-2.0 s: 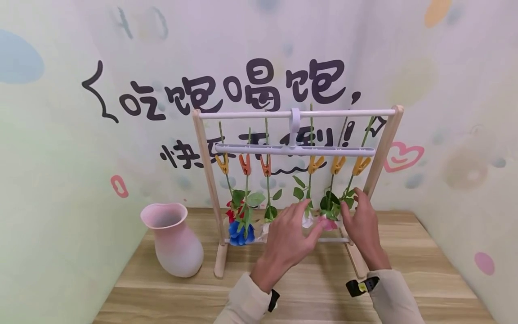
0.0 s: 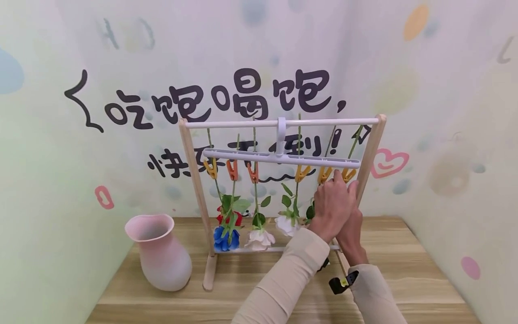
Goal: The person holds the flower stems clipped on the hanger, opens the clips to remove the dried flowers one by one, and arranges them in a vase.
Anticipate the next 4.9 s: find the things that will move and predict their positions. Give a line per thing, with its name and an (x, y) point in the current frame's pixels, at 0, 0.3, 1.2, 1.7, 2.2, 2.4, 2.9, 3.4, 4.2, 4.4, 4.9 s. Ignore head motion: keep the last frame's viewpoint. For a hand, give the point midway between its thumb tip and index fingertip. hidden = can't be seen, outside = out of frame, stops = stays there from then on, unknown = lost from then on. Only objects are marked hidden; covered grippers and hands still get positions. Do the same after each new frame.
white rose: hidden hidden hidden (333, 248) (334, 266) (336, 274) (338, 289) (349, 278) (326, 255) (322, 254) (311, 249)
left hand: (347, 178) (351, 174) (349, 178) (347, 178) (350, 176) (351, 178) (340, 179) (314, 217) (286, 266) (283, 274) (283, 274)
right hand: (336, 208) (334, 212) (336, 210) (336, 217) (333, 233) (330, 238) (322, 249) (314, 257) (298, 265) (295, 266) (288, 266)

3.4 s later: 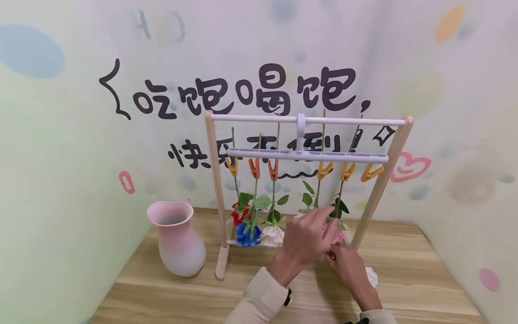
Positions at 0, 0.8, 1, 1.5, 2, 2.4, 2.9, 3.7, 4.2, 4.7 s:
white rose: (369, 276) (349, 252) (345, 250) (335, 244) (318, 235) (288, 206) (231, 148) (194, 103) (196, 139) (202, 168)
left hand: (334, 214) (300, 262) (297, 269) (297, 269) (288, 266) (265, 239) (219, 193) (187, 153) (187, 178) (186, 200)
right hand: (327, 256) (311, 261) (309, 263) (303, 261) (318, 241) (336, 230) (341, 209) (337, 201) stops

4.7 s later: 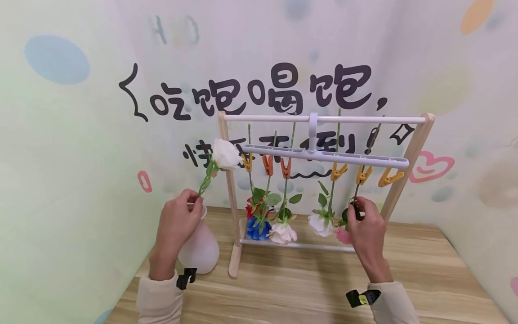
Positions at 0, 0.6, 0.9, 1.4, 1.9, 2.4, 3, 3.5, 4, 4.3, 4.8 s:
white rose: (215, 167) (217, 188) (206, 195) stops
pink rose: (347, 220) (347, 220) (348, 220) (348, 220) (348, 220) (348, 226) (352, 231) (353, 232) (367, 233) (367, 240) (360, 249)
left hand: (200, 199) (201, 216) (197, 213) (213, 189) (296, 186) (355, 186) (364, 185) stops
right hand: (352, 202) (352, 202) (353, 202) (353, 203) (353, 203) (353, 205) (353, 207) (355, 209) (359, 225) (358, 235) (353, 246)

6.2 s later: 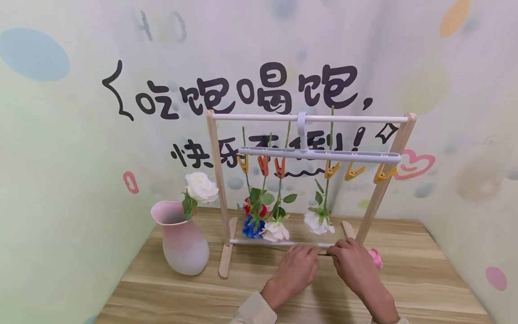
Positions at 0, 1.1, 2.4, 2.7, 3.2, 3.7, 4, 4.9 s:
pink rose: (368, 257) (335, 234) (254, 158) (228, 139) (171, 101) (155, 124) (165, 143) (177, 184)
left hand: (317, 254) (304, 254) (248, 200) (226, 185) (179, 151) (167, 165) (173, 180) (183, 212)
right hand: (330, 254) (341, 226) (322, 199) stops

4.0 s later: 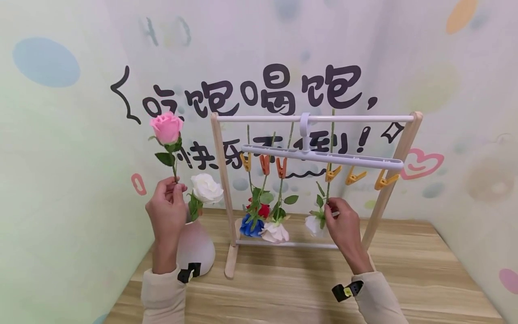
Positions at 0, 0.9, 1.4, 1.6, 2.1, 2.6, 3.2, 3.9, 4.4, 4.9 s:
pink rose: (170, 145) (183, 185) (183, 194) (180, 202) stops
white rose: (318, 214) (318, 214) (317, 214) (317, 214) (318, 215) (318, 214) (318, 221) (321, 225) (335, 228) (341, 218)
left hand: (178, 181) (188, 213) (183, 220) (177, 216) (224, 189) (307, 183) (334, 178) (331, 179) (332, 177) (330, 198)
right hand: (325, 203) (325, 204) (325, 205) (325, 205) (326, 206) (326, 205) (325, 206) (327, 210) (338, 216) (345, 221)

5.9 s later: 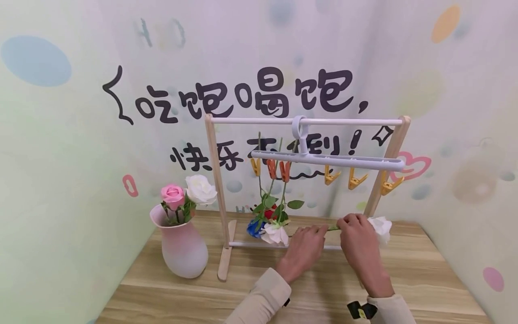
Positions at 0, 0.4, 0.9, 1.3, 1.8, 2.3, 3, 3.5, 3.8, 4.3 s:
white rose: (366, 229) (353, 221) (322, 214) (301, 211) (275, 182) (256, 164) (238, 149) (204, 131) (185, 124) (160, 116)
left hand: (323, 233) (315, 237) (294, 241) (278, 241) (255, 220) (244, 206) (227, 193) (196, 174) (180, 164) (163, 157)
right hand: (342, 227) (334, 226) (329, 217) (329, 213) (312, 209) (283, 199) (273, 200) (277, 201) stops

